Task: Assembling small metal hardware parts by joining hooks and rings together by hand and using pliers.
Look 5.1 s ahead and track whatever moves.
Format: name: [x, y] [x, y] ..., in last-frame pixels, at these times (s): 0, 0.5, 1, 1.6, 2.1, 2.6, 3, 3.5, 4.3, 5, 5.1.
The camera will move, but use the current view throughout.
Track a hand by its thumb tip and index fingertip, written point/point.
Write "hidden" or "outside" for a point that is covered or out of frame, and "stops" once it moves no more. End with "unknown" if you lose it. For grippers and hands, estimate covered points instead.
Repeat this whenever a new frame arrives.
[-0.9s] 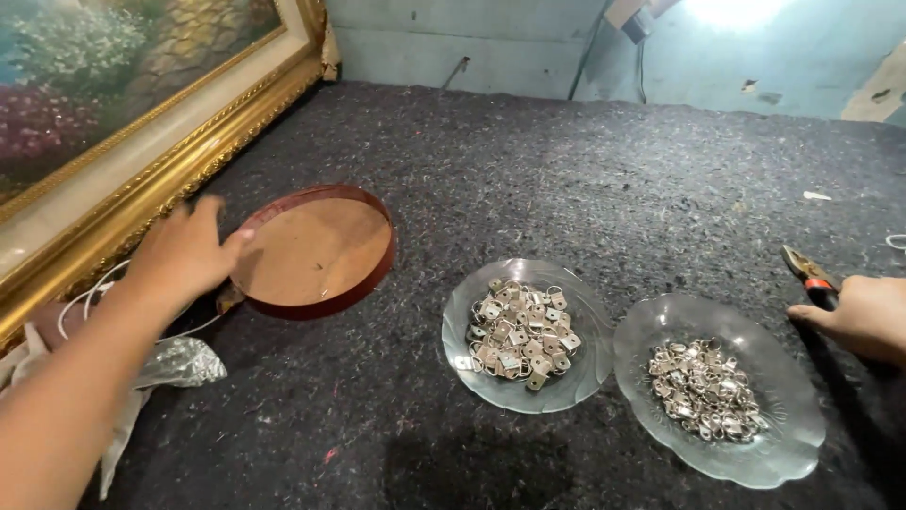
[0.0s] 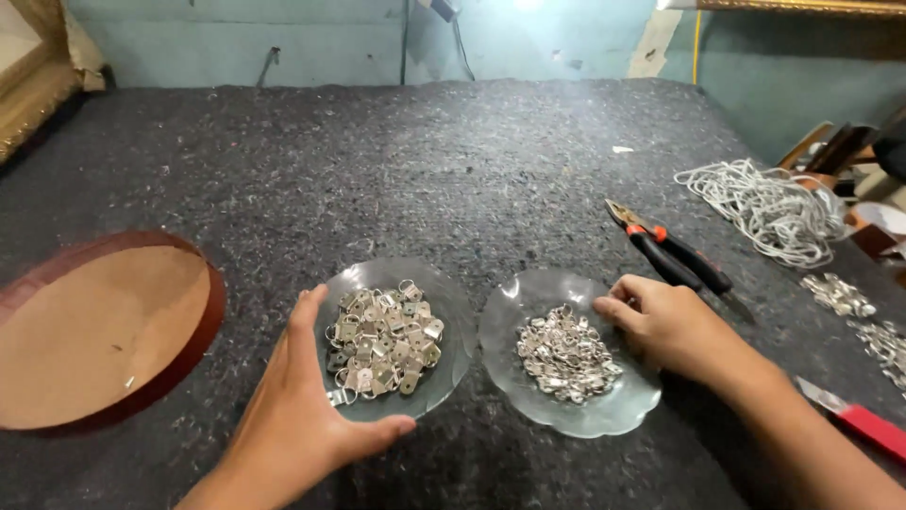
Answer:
glass plate of large D-ring hangers: [388, 341] [388, 203] [392, 187] [392, 187] [392, 187] [392, 187] [392, 187] [392, 187] [392, 187] [395, 209] [394, 209]
scalloped glass plate of small hooks: [569, 353] [537, 215] [538, 228] stops
small metal hook: hidden hidden hidden hidden hidden hidden [514, 181] [524, 144] [493, 128] hidden hidden
left hand: [411, 425]/[322, 284] [403, 261]/[340, 168] [378, 217]/[355, 158] [379, 179]/[404, 171] [404, 217]/[414, 180] [385, 193]/[392, 189] [386, 172]/[405, 171] [382, 142]/[381, 138] [419, 142]/[406, 129] [325, 134]/[347, 139] [328, 138]/[345, 141]
right hand: [598, 305]/[616, 326] [567, 185]/[578, 194] [575, 184]/[594, 173] [500, 206]/[492, 195] [502, 229]/[491, 192] [522, 217]/[514, 194] [518, 187]/[515, 190] [526, 146]/[513, 153] [497, 137]/[491, 119] [592, 111]/[548, 132] [584, 118]/[551, 134]

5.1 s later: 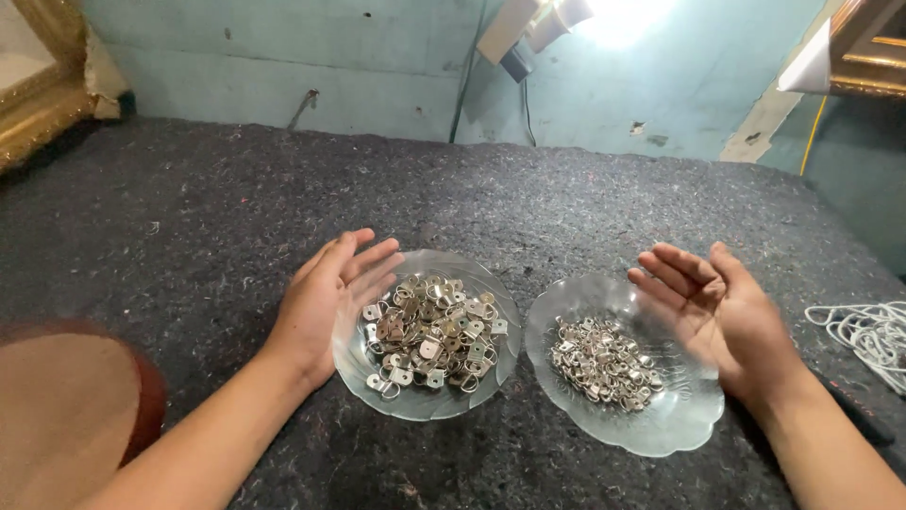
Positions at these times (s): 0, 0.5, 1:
right hand: [717, 245]/[657, 253] [691, 263]/[653, 256] [694, 264]/[663, 256]

